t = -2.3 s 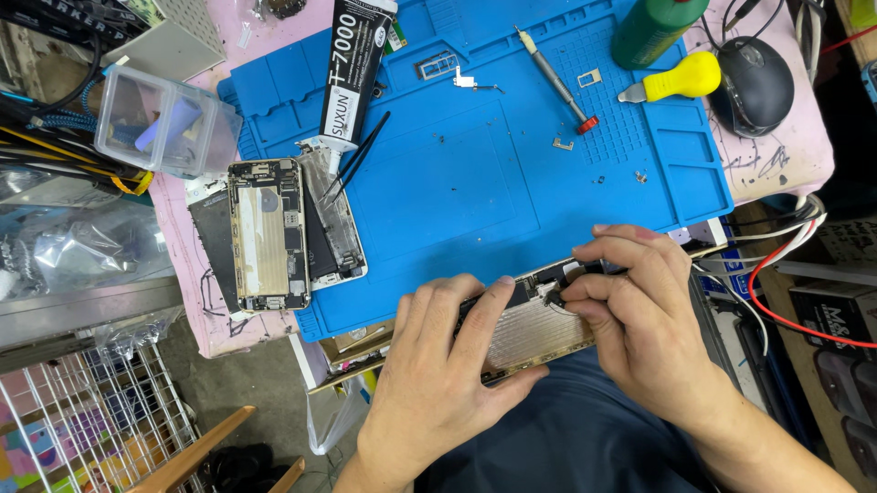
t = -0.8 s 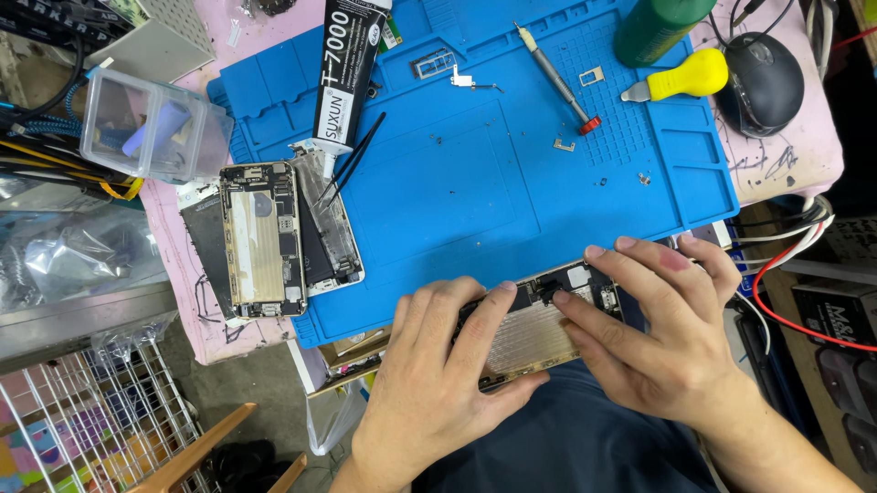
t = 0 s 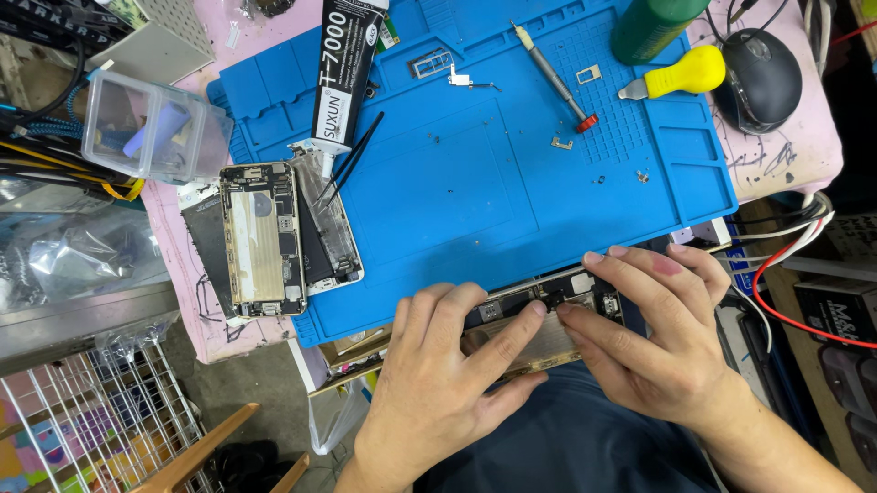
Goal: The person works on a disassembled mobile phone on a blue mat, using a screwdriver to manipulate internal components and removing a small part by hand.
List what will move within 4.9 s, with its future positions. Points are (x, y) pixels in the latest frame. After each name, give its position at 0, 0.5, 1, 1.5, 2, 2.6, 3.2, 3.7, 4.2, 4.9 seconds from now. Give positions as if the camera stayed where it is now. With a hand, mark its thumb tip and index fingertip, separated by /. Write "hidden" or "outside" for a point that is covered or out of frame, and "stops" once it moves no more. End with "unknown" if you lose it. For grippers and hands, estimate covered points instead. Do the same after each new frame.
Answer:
opened phone chassis with logic board: (528, 326) (526, 327) (524, 328) (521, 322) (523, 320) (513, 311) (505, 306) (495, 303) (485, 312) (477, 325)
small black part with thin wire: (554, 297) (552, 301) (550, 302) (548, 296) (544, 292) (531, 280) hidden hidden hidden hidden
left hand: (536, 388)/(541, 307) (535, 390)/(536, 308) (534, 390)/(529, 310) (533, 385)/(521, 300) (530, 376)/(509, 291) (527, 369)/(499, 284) (532, 328)/(532, 294) (522, 341)/(526, 325) (537, 356)/(536, 341) (543, 351)/(552, 330)
right hand: (573, 325)/(566, 308) (574, 326)/(568, 312) (572, 314)/(568, 300) (604, 301)/(608, 286) (621, 321)/(592, 251) (616, 316)/(582, 261) (607, 325)/(577, 267) (597, 325)/(570, 268) (589, 332)/(558, 273) (577, 338)/(539, 282)

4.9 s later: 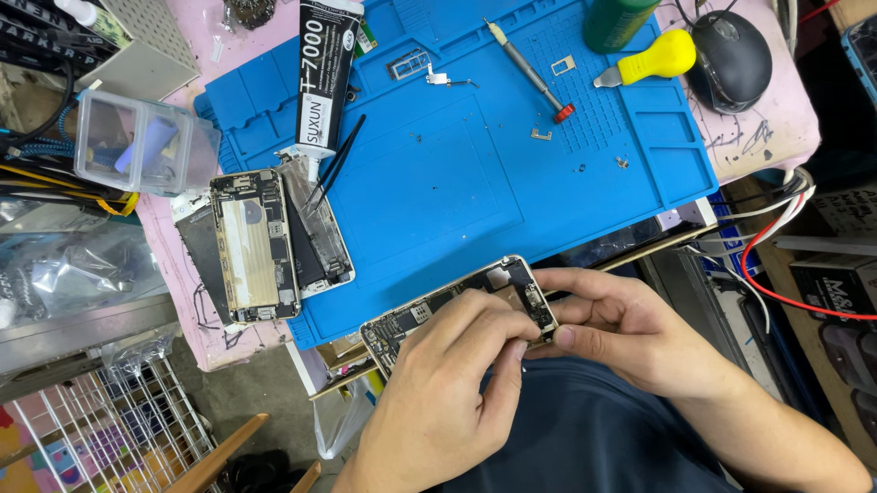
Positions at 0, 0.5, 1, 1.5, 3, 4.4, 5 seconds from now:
opened phone chassis with logic board: (459, 326) (455, 328) (452, 328) (449, 330) (439, 330) (444, 318) (442, 322)
left hand: (522, 348)/(529, 327) (523, 355)/(536, 333) (532, 340)/(531, 312) (534, 338)/(529, 316) (528, 343)/(513, 325) (510, 338)/(513, 318) (527, 326)/(507, 299)

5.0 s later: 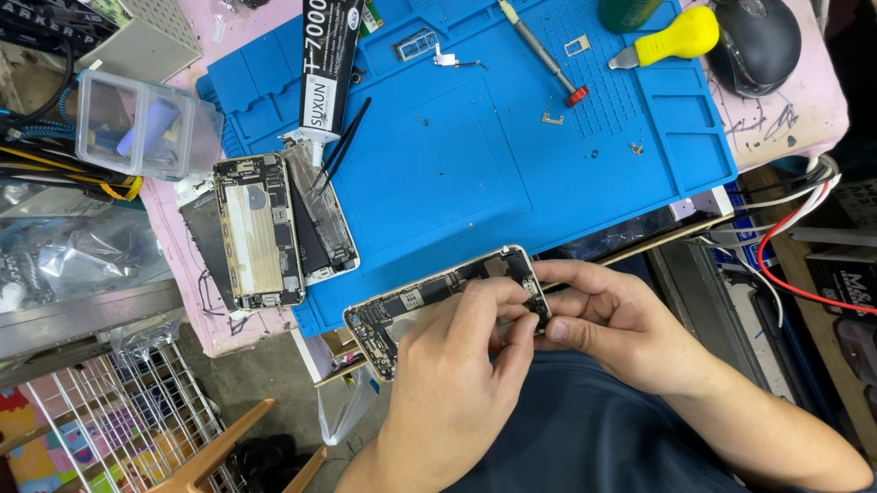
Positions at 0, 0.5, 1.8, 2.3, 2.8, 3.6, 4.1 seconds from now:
opened phone chassis with logic board: (447, 314) (467, 276) (486, 224) (484, 226) (475, 224) (465, 233) (465, 233)
left hand: (534, 319)/(514, 291) (476, 291)/(456, 260) (398, 179)/(392, 182) (467, 271)/(428, 195) (463, 274)/(423, 193) (359, 252)/(351, 226) (408, 179)/(398, 165)
right hand: (557, 322)/(526, 271) (563, 281)/(541, 238) (565, 241)/(559, 204) (558, 234)/(555, 202) (652, 157)/(661, 139) (714, 103)/(711, 105) (704, 93)/(700, 97)

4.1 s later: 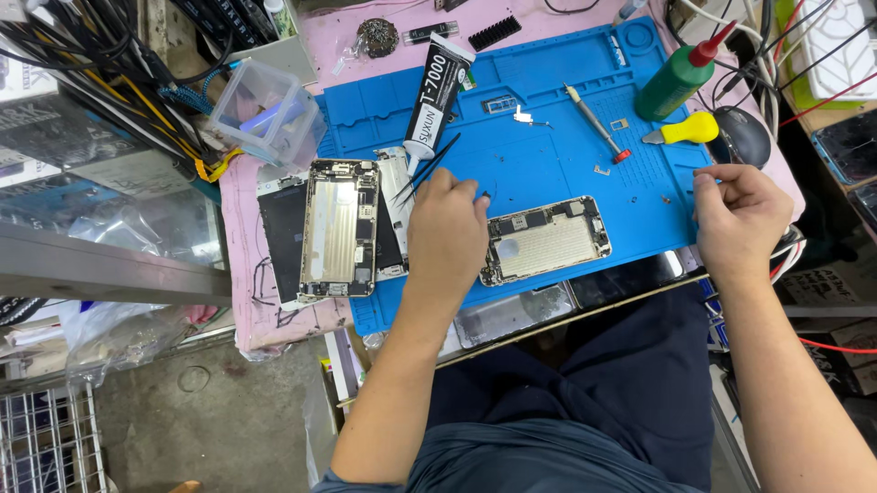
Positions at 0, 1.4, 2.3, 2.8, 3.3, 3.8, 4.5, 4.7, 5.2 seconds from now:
opened phone chassis with logic board: (541, 242) (541, 242) (541, 242) (534, 235) (541, 240) (541, 222) (535, 222) (541, 221) (543, 220)
small black part with thin wire: hidden (495, 265) (482, 227) (459, 225) hidden hidden hidden hidden hidden
left hand: (485, 201)/(477, 189) (482, 265)/(497, 255) (470, 233)/(477, 217) (450, 234)/(452, 221) (455, 239)/(459, 226) (467, 251)/(470, 240) (478, 249)/(475, 231) (472, 239)/(469, 229) (455, 201)/(455, 189)
right hand: (702, 176)/(699, 179) (717, 182)/(709, 185) (731, 178)/(715, 176) (608, 277)/(571, 233) (598, 288)/(549, 234) (585, 270)/(566, 213) (575, 269)/(565, 215) (580, 262)/(572, 212) (556, 127)/(553, 120)

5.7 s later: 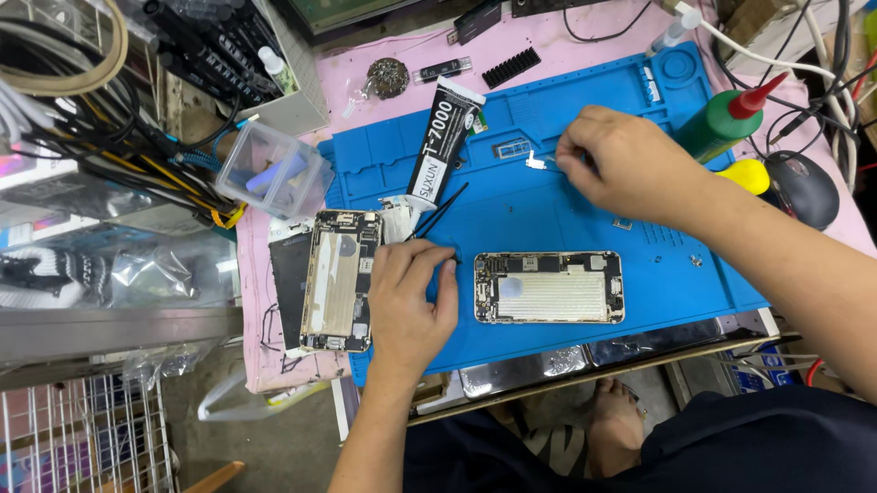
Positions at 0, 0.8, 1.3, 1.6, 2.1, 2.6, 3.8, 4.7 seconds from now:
small shiny metal shield plate: (536, 162) (528, 172) (533, 237) (556, 278) (588, 286) (594, 274) (575, 260) (581, 269)
left hand: (448, 264)/(450, 252) (444, 266)/(446, 255) (444, 270)/(451, 256) (530, 296)/(533, 263) (567, 299)/(569, 285) (570, 286)/(571, 275) (549, 279)/(557, 262) (540, 293)/(568, 262)
right hand: (566, 165)/(574, 160) (534, 173)/(543, 166) (548, 236)/(538, 206) (568, 279)/(541, 241) (644, 265)/(617, 238) (671, 313)/(641, 304) (610, 283)/(604, 282) (591, 298)/(592, 293)

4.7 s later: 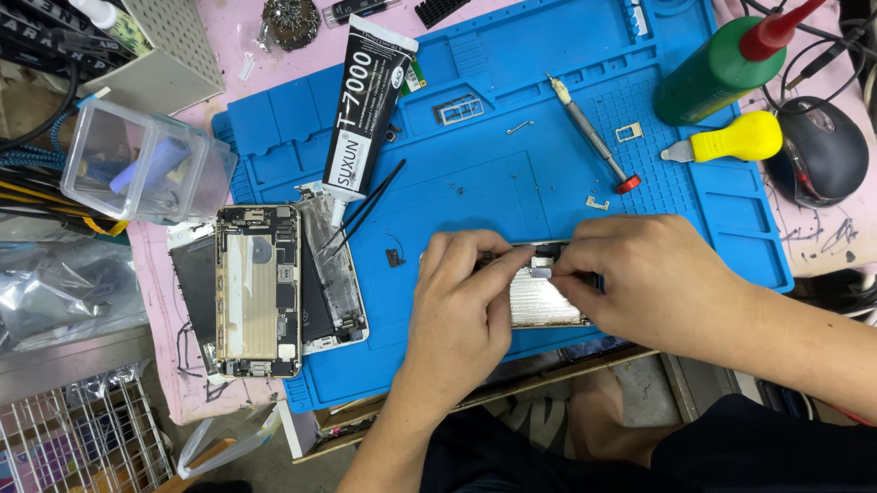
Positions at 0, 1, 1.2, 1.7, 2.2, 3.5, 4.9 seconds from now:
precision screwdriver with red cap: (593, 136) (593, 136) (593, 136) (593, 136) (593, 136) (587, 223) (547, 249)
left hand: (500, 283)/(530, 248) (515, 277)/(527, 258) (519, 284)/(531, 263) (519, 282)/(529, 261) (526, 284)/(531, 264) (516, 298)/(533, 260) (517, 297)/(534, 262)
right hand: (560, 286)/(561, 279) (561, 282)/(568, 274) (554, 278)/(572, 270) (556, 277)/(568, 267) (626, 191)/(633, 174) (632, 238)/(598, 219) (623, 288)/(589, 263)

